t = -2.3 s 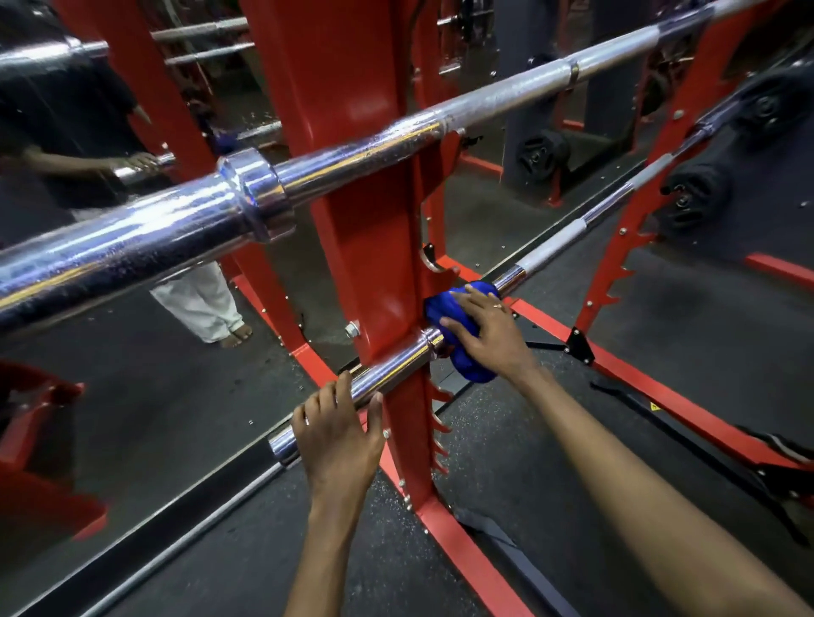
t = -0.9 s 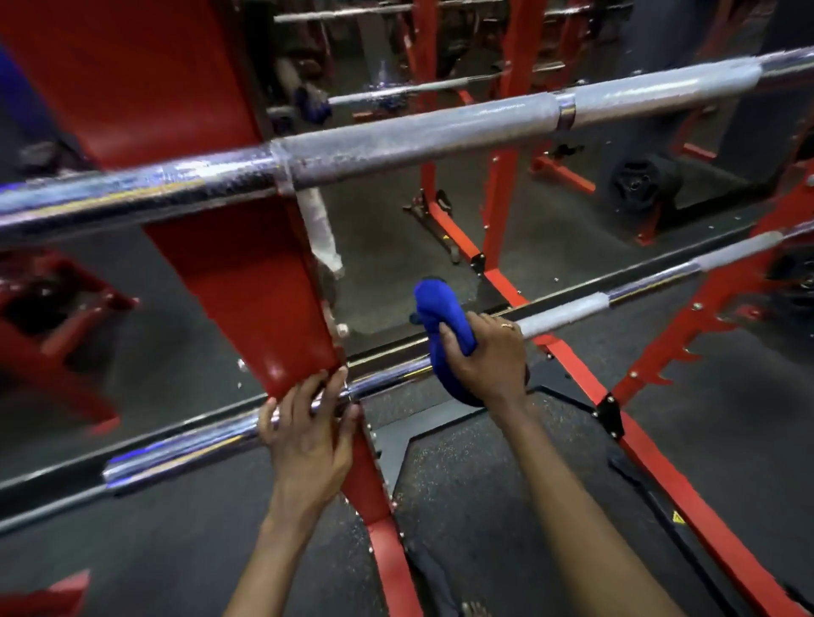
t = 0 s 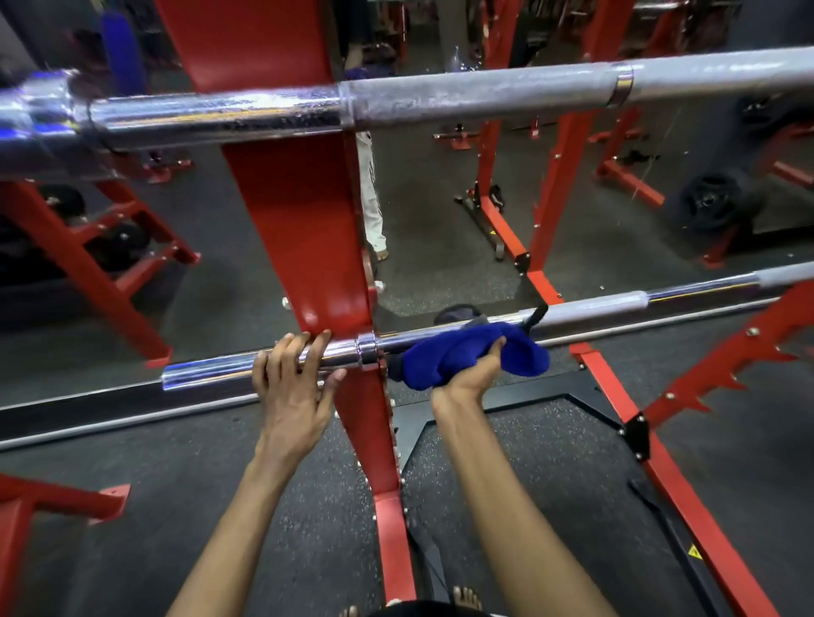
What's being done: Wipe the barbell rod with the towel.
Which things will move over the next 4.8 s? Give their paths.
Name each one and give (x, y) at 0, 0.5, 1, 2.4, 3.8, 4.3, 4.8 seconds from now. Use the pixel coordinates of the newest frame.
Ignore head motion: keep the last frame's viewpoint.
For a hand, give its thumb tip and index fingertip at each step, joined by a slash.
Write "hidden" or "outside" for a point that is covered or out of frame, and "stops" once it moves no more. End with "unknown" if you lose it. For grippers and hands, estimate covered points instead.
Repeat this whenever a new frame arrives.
blue and black towel: (467, 351) (487, 352) (523, 315) (582, 306) (619, 325) (585, 354) (639, 300)
left hand: (335, 370)/(318, 336) (336, 369)/(320, 336) (393, 371)/(387, 335) (482, 331)/(471, 315) (504, 329)/(498, 308) (506, 333)/(501, 310) (560, 334)/(559, 302)
right hand: (499, 339)/(472, 326) (479, 329)/(473, 340) (511, 312)/(544, 292) (590, 296)/(596, 266) (638, 315)/(623, 302) (612, 316)/(602, 324) (639, 288)/(652, 255)

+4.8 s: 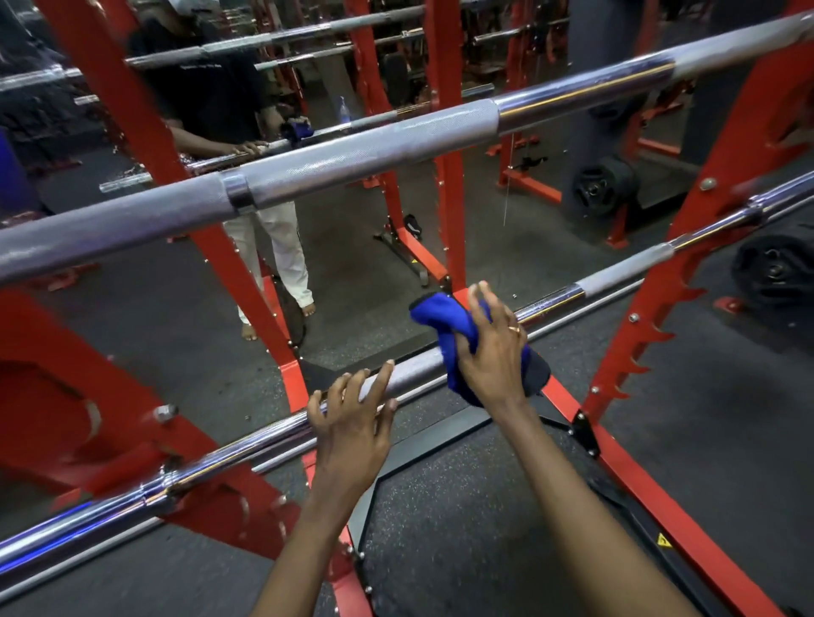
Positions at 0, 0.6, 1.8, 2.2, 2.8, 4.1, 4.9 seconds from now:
blue and black towel: (467, 343) (501, 326) (540, 332) (490, 363) (529, 303) (573, 285) (615, 276)
left hand: (390, 403)/(387, 367) (388, 401)/(382, 368) (454, 348)/(442, 335) (447, 346)/(434, 339) (454, 341)/(444, 338) (483, 349)/(466, 326) (519, 323)/(506, 302)
right hand: (463, 332)/(467, 295) (490, 315)/(491, 297) (546, 310)/(536, 309) (492, 369)/(492, 351) (510, 304)/(520, 291) (561, 295)/(580, 280) (585, 286)/(602, 272)

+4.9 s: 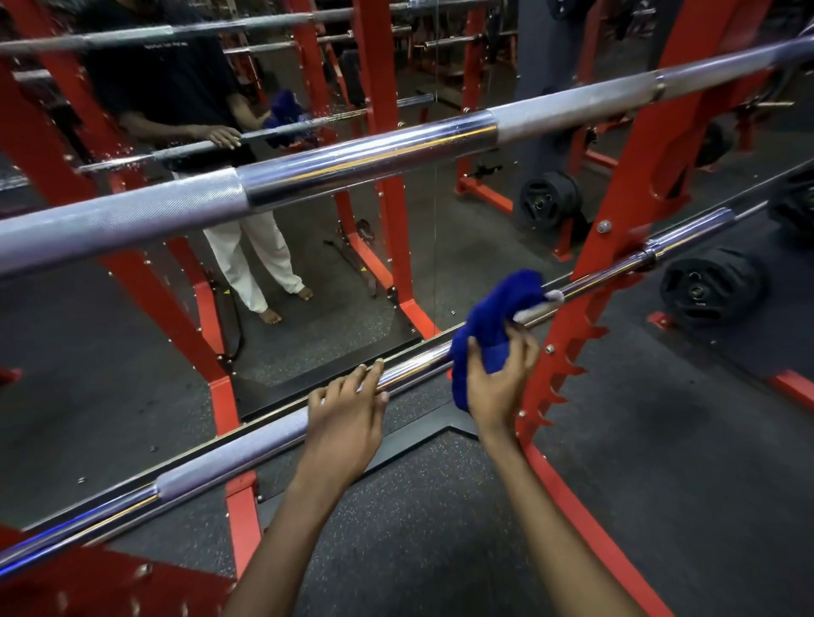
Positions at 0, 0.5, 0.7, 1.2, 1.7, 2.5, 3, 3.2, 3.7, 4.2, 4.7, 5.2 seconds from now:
blue and black towel: (493, 331) (482, 324) (498, 316) (503, 333) (474, 352) (547, 300) (540, 301) (563, 290) (532, 316) (591, 321) (572, 304) (584, 309)
left hand: (383, 387)/(378, 357) (416, 373)/(416, 339) (417, 371)/(415, 331) (426, 368)/(428, 332) (426, 370)/(432, 337) (478, 353)/(462, 325) (490, 331)/(474, 332) (498, 332)/(477, 334) (497, 328)/(480, 330) (502, 329)/(498, 306) (501, 331)/(506, 301) (499, 330)/(504, 301)
right hand: (462, 341)/(483, 325) (467, 315)/(460, 305) (490, 313)/(491, 299) (497, 328)/(523, 315) (498, 325)/(483, 318) (539, 291)/(548, 281) (536, 284)/(537, 281) (561, 278)/(579, 270) (529, 315)/(530, 310) (575, 304)/(602, 304) (552, 327)/(562, 291) (565, 274)/(583, 284)

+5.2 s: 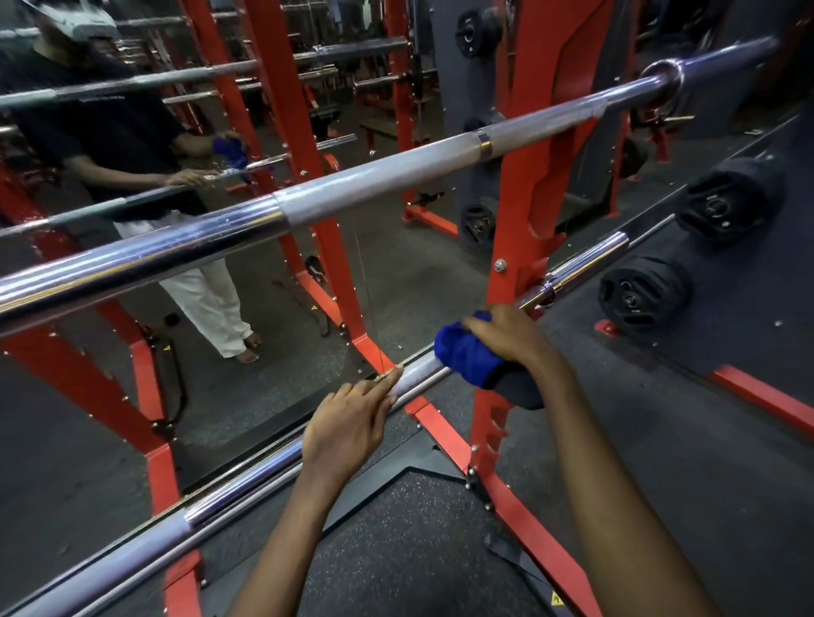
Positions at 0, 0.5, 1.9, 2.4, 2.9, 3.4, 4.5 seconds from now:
blue and black towel: (481, 357) (453, 330) (489, 334) (513, 292) (513, 308) (485, 351) (571, 268)
left hand: (389, 394)/(394, 360) (389, 394)/(395, 362) (441, 357)/(431, 341) (456, 345)/(445, 327) (459, 355)/(455, 319) (462, 349)/(457, 317) (509, 321)/(501, 302)
right hand: (457, 323)/(478, 330) (423, 339)/(452, 321) (496, 316)/(508, 321) (509, 306)/(526, 275) (513, 319)/(530, 302) (511, 334)/(481, 331) (555, 264)/(572, 251)

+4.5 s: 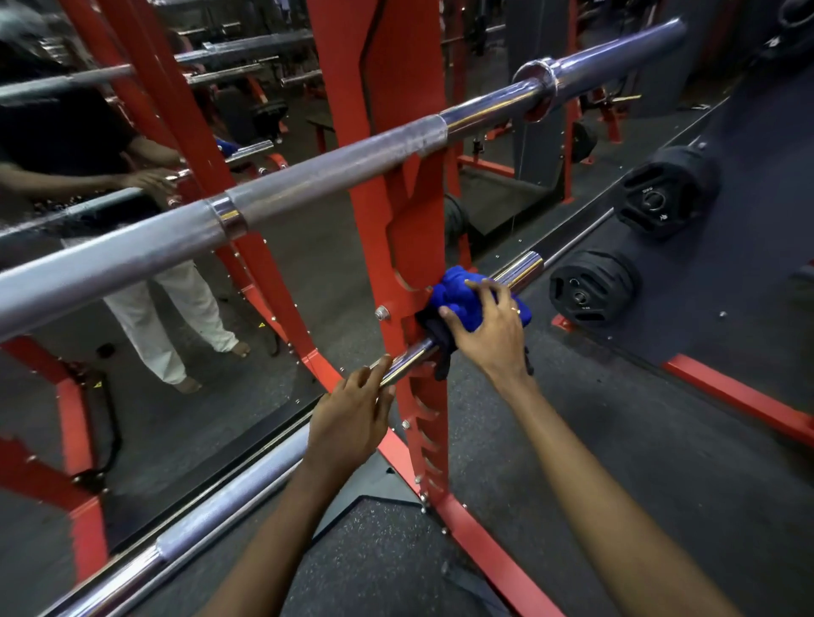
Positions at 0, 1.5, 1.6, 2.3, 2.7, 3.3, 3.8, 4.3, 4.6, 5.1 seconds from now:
blue and black towel: (467, 309) (491, 289) (498, 278) (517, 270) (517, 277) (513, 275) (521, 277) (518, 270) (506, 290) (521, 271)
left hand: (390, 387)/(385, 359) (425, 374)/(418, 337) (447, 372)/(441, 332) (458, 339)/(443, 311) (464, 331)/(434, 317) (461, 343)/(438, 311) (458, 339)/(432, 317) (442, 334)/(434, 319) (446, 338)/(428, 319) (446, 356)/(430, 327)
right hand: (447, 307)/(469, 288) (481, 291)/(484, 272) (488, 281)/(491, 263) (515, 272)/(520, 251) (498, 294)/(499, 268) (497, 278)/(502, 257) (527, 282)/(534, 257) (509, 263)/(517, 248) (476, 293)/(477, 275) (495, 276)/(501, 262)

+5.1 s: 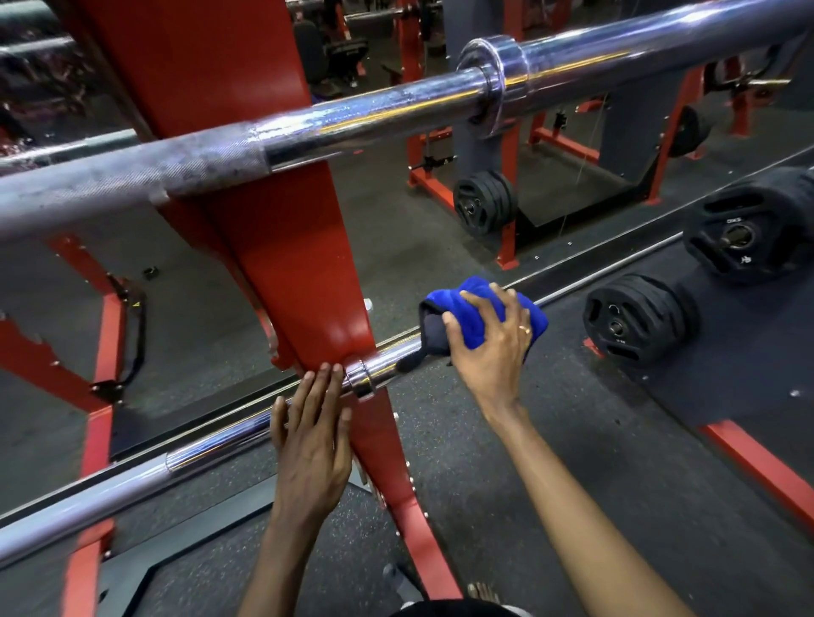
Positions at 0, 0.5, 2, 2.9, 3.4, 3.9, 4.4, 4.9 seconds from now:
blue and black towel: (478, 321) (475, 342) (478, 334) (488, 305) (467, 354) (441, 413) (440, 344) (468, 333)
left hand: (341, 413)/(336, 370) (371, 405)/(354, 356) (366, 387)/(349, 357) (376, 382)/(353, 354) unknown
right hand: (440, 321)/(457, 301) (475, 333)/(501, 328) (452, 323)/(457, 295) (496, 263)/(492, 271) unknown

